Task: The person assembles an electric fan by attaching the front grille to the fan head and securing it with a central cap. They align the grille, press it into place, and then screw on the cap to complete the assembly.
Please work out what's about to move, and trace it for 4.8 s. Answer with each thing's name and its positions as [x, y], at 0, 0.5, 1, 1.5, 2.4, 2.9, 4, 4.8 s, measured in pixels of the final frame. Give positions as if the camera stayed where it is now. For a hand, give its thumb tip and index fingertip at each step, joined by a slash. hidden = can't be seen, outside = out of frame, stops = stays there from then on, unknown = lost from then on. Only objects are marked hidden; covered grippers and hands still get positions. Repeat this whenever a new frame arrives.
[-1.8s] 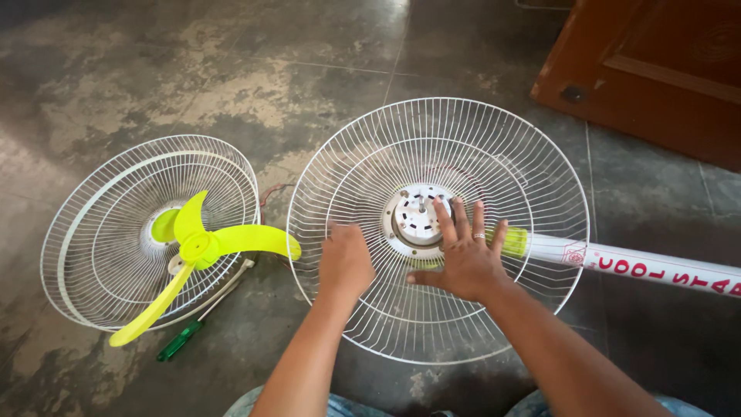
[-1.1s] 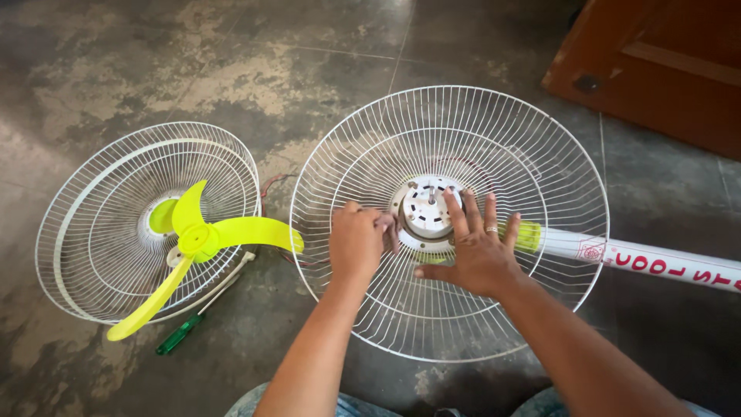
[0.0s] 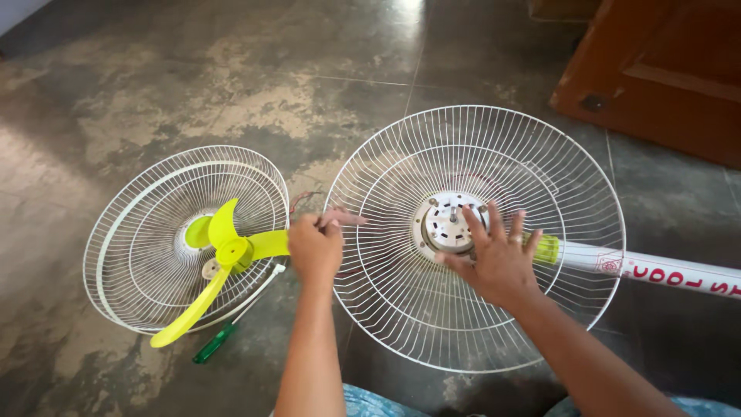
pink cleaning cloth: [339, 218] [339, 210] [361, 215] [381, 207] [433, 216] [414, 217] [411, 218] [400, 224]
white pedestal fan with rear wire grille: [457, 228] [448, 227] [475, 232] [474, 228] [475, 230] [471, 227] [477, 230] [475, 233]
left hand: [334, 221]/[321, 222] [334, 212]/[322, 214] [354, 214]/[345, 218] [373, 204]/[373, 202] [429, 221]/[432, 218] [411, 223]/[420, 221] [420, 230]/[412, 227] [399, 232]/[405, 231]
right hand: [441, 259]/[466, 209] [442, 208]/[445, 206] [473, 215]/[479, 211] [443, 244]/[492, 191] [442, 245]/[487, 195] [440, 244]/[485, 195] [440, 248]/[487, 199] [442, 250]/[485, 200]

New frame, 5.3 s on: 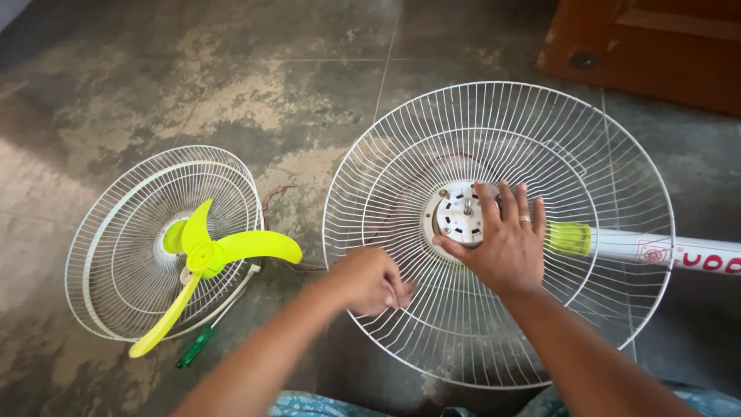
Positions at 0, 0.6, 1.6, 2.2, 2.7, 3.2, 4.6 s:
pink cleaning cloth: [399, 292] [350, 207] [349, 255] [353, 260] [287, 226] [389, 244] [349, 249]
left hand: [386, 303]/[393, 298] [349, 228]/[348, 218] [330, 242]/[338, 234] [349, 225]/[355, 237] [266, 213]/[285, 214] [335, 228]/[401, 208] [335, 221]/[340, 229]

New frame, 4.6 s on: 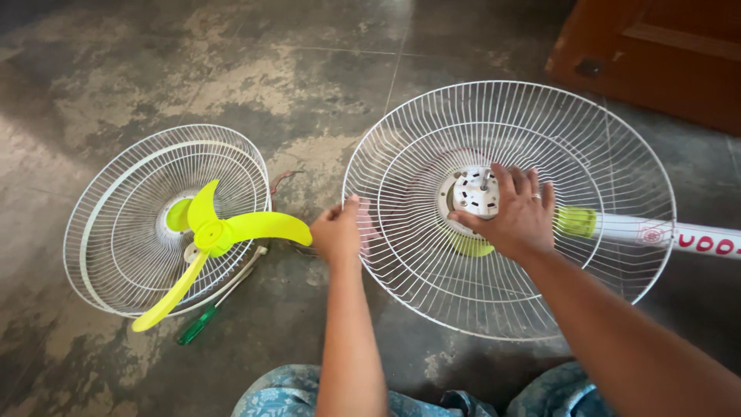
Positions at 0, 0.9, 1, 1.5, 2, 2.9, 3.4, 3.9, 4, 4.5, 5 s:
pink cleaning cloth: [362, 226] [370, 234] [357, 268] [356, 211] [402, 187] [389, 256] [383, 208] [418, 264] [424, 272] [374, 193] [396, 264]
white pedestal fan with rear wire grille: [484, 202] [485, 201] [483, 201] [489, 205] [481, 203] [477, 195] [482, 192] [482, 194] [479, 193] [468, 187] [479, 194]
left hand: [351, 197]/[354, 206] [348, 192]/[361, 219] [355, 197]/[348, 221] [292, 202]/[346, 188] [322, 187]/[331, 187] [352, 188]/[370, 191] [352, 185]/[387, 195] [364, 198]/[368, 189] [363, 197]/[367, 189] [358, 182]/[373, 171] [372, 186]/[368, 187]
right hand: [450, 223]/[495, 166] [452, 222]/[496, 164] [452, 222]/[497, 164] [460, 218]/[510, 155] [426, 183]/[423, 167] [406, 252]/[386, 248] [393, 234]/[368, 218] [430, 291]/[398, 282] [430, 295]/[404, 291] [384, 200]/[371, 167] [437, 289]/[396, 268]

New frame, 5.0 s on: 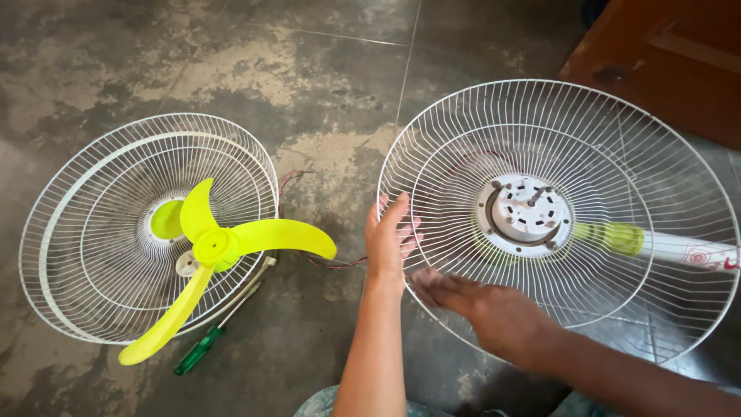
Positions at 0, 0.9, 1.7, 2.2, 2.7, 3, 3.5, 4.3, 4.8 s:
pink cleaning cloth: [426, 285] [417, 198] [402, 205] [391, 182] [390, 183] [385, 152] [384, 151] [404, 154] [408, 141]
white pedestal fan with rear wire grille: [528, 215] [520, 204] [525, 210] [519, 201] [518, 197] [531, 205] [526, 201] [521, 208] [523, 207]
left hand: [401, 200]/[387, 198] [370, 196]/[392, 193] [360, 189]/[385, 180] [357, 184]/[388, 169] [353, 181]/[393, 170] [362, 184]/[391, 176] [348, 186]/[395, 177] [374, 187]/[389, 185] [366, 181]/[394, 176]
right hand: [473, 314]/[426, 290] [428, 209]/[428, 196] [423, 199]/[428, 195] [414, 197]/[400, 189] [410, 203]/[402, 197] [396, 163]/[385, 137] [401, 171]/[369, 155] [407, 165]/[414, 162] [416, 156]/[414, 148]

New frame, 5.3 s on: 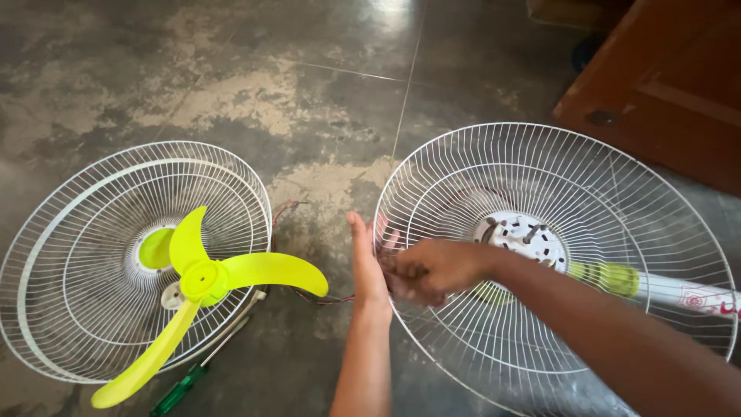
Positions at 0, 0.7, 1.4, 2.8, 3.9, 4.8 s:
pink cleaning cloth: [403, 278] [394, 278] [402, 249] [440, 243] [459, 225] [404, 248]
white pedestal fan with rear wire grille: [522, 248] [520, 255] [527, 252] [539, 263] [531, 255] [531, 260]
left hand: [349, 222]/[381, 213] [349, 226]/[383, 217] [389, 218]/[394, 215] [393, 229]/[387, 214] [397, 226]/[389, 213] [384, 233]/[390, 221]
right hand: [421, 284]/[407, 283] [403, 297]/[397, 291] [416, 258]/[408, 253] [456, 223]/[458, 214] [459, 229]/[471, 225] [396, 266]/[394, 263]

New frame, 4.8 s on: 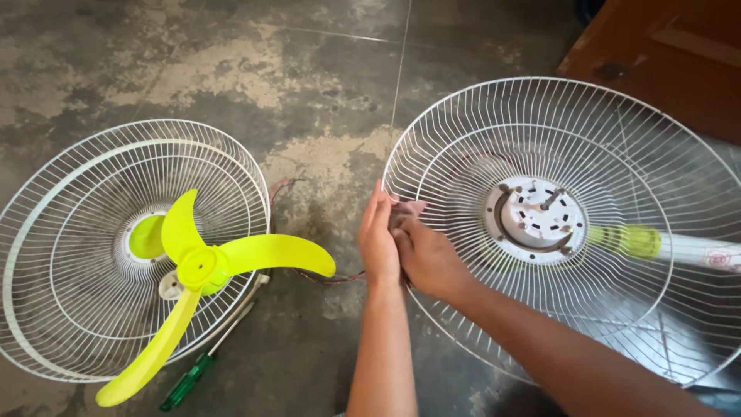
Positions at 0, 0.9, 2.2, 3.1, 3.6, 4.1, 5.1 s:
pink cleaning cloth: [404, 214] [439, 210] [451, 264] [566, 254] [628, 314] [650, 294] [629, 212]
white pedestal fan with rear wire grille: [537, 220] [539, 218] [554, 224] [564, 224] [613, 238] [549, 218] [545, 217]
left hand: [383, 199]/[388, 186] [378, 237]/[392, 222] [407, 248]/[387, 230] [455, 248]/[381, 226] [611, 320]/[609, 293] [655, 301]/[642, 291] [627, 211]/[605, 218]
right hand: [397, 233]/[394, 230] [450, 237]/[464, 224] [458, 288]/[444, 272] [601, 285]/[601, 261] outside outside/[689, 233] [727, 267]/[714, 231]

